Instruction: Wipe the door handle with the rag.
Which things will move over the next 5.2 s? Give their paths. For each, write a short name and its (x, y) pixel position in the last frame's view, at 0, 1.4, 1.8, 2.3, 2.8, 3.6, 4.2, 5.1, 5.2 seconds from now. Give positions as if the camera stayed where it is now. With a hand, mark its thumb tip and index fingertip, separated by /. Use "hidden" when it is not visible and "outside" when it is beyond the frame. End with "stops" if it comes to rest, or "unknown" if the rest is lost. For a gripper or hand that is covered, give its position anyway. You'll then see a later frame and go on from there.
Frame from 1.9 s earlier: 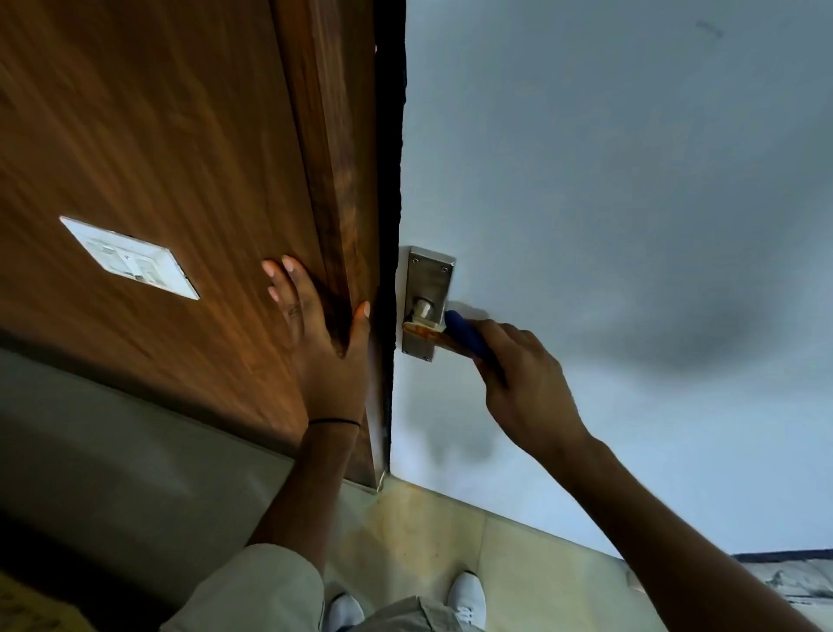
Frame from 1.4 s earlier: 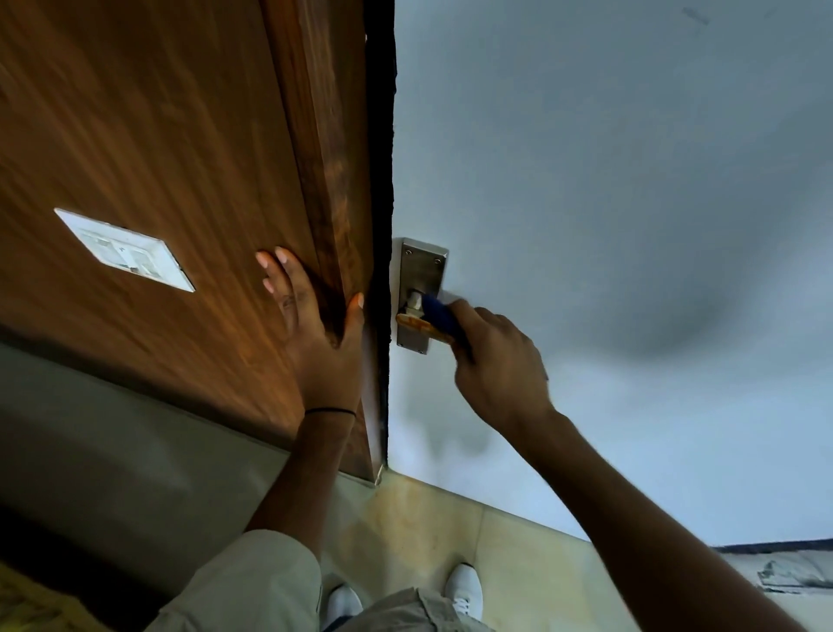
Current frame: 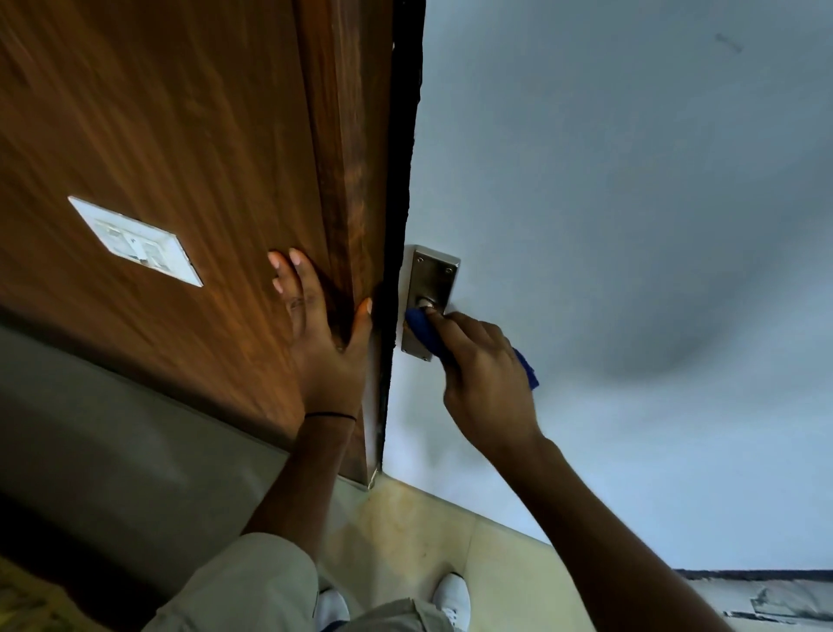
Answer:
dark blue rag: (456, 344) (504, 398) (462, 390) (453, 387) (436, 375) (445, 377) (504, 379) (504, 450) (479, 465)
left hand: (365, 295)/(286, 258) (370, 297)/(294, 260) (369, 300)/(291, 260) (366, 303)/(289, 259) (367, 302)/(289, 260) (366, 303)/(289, 257) (369, 301)/(292, 261) (361, 313)/(286, 264) (355, 331)/(288, 284)
right hand: (449, 358)/(434, 316) (514, 384)/(502, 355) (469, 387)/(457, 353) (456, 379)/(443, 344) (440, 370)/(428, 336) (451, 373)/(436, 341) (507, 368)/(489, 358) (515, 452)/(500, 420) (485, 454)/(477, 429)

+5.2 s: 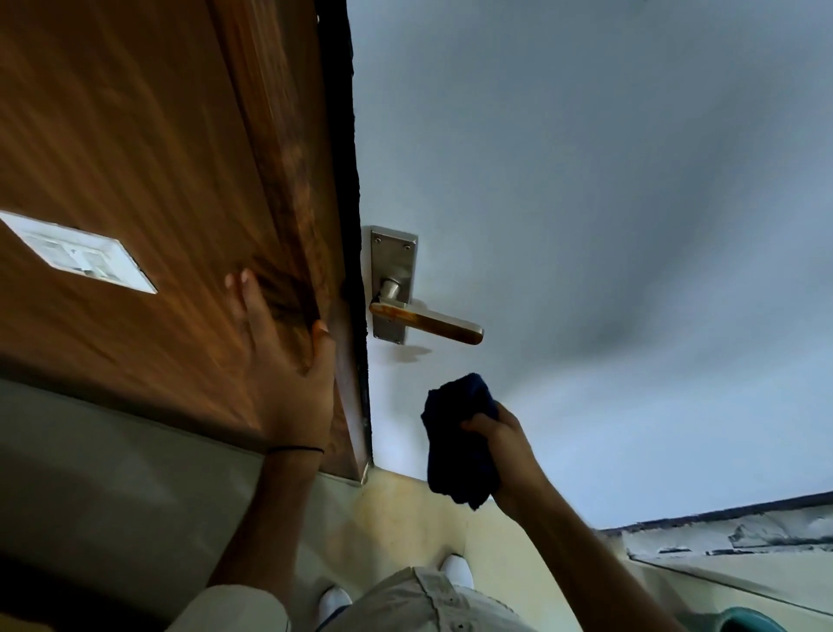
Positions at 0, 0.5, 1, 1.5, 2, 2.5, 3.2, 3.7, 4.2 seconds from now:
dark blue rag: (459, 439) (382, 408) (364, 378) (412, 339) (434, 329) (453, 343) (439, 354) (457, 338) (393, 321)
left hand: (320, 320)/(244, 278) (359, 388)/(378, 376) (345, 354)/(349, 342) (396, 325)/(416, 324) (448, 335)/(428, 327) (442, 341)/(471, 364) (425, 341)/(424, 328) (453, 328)/(469, 327) (369, 293)/(380, 316)
right hand: (465, 428)/(455, 405) (398, 393)/(397, 382) (469, 351)/(472, 329) (473, 285)/(449, 316) (479, 285)/(458, 326) (481, 284)/(472, 328) (482, 287)/(458, 316) (486, 291)/(474, 331) (488, 291)/(466, 323)

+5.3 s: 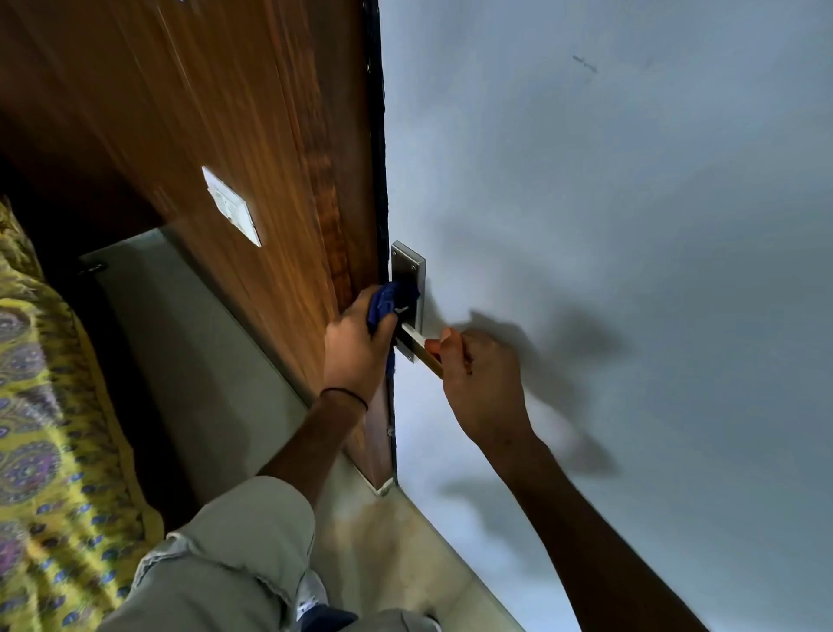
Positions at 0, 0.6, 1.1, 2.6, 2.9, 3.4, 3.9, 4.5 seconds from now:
dark blue rag: (389, 308) (403, 349) (402, 334) (419, 347) (432, 362) (407, 334) (426, 363) (430, 364)
left hand: (386, 310)/(382, 285) (415, 370)/(406, 320) (379, 302)/(417, 296) (383, 296)/(386, 300) stops
right hand: (455, 328)/(439, 349) (461, 329)/(439, 352) (383, 370)/(397, 306) (391, 331)/(399, 316) (419, 361)/(428, 341) (407, 351)/(410, 324) (425, 376)/(431, 358) (427, 370)/(435, 349)

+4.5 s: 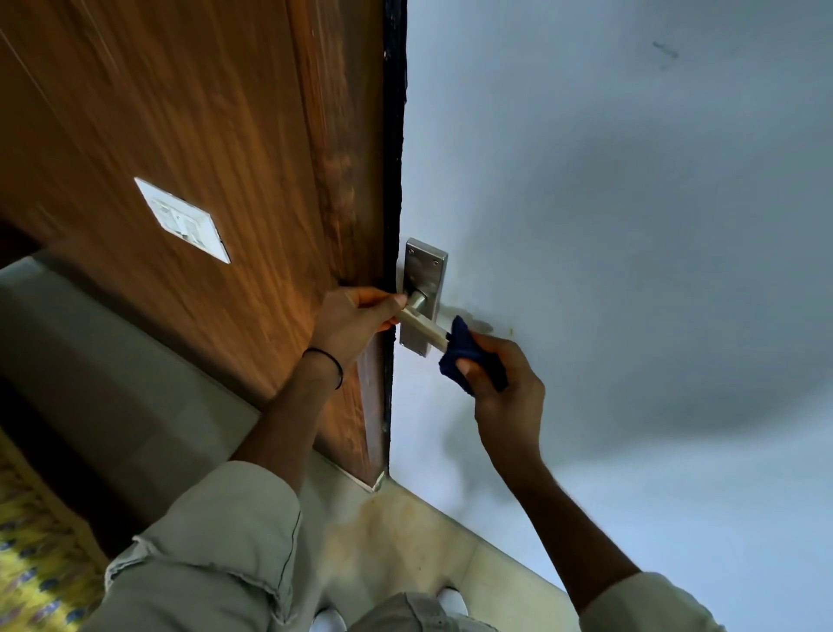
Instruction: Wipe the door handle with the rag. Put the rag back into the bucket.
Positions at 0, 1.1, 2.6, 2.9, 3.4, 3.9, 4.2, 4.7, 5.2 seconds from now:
dark blue rag: (469, 357) (406, 368) (499, 495) (589, 621) outside outside outside outside outside
left hand: (401, 298)/(405, 300) (403, 296)/(402, 310) (392, 329)/(401, 334) (459, 510)/(473, 516) outside outside outside outside outside
right hand: (466, 363)/(471, 341) (420, 366)/(415, 342) (522, 486)/(509, 466) (621, 618)/(600, 580) outside outside outside outside outside

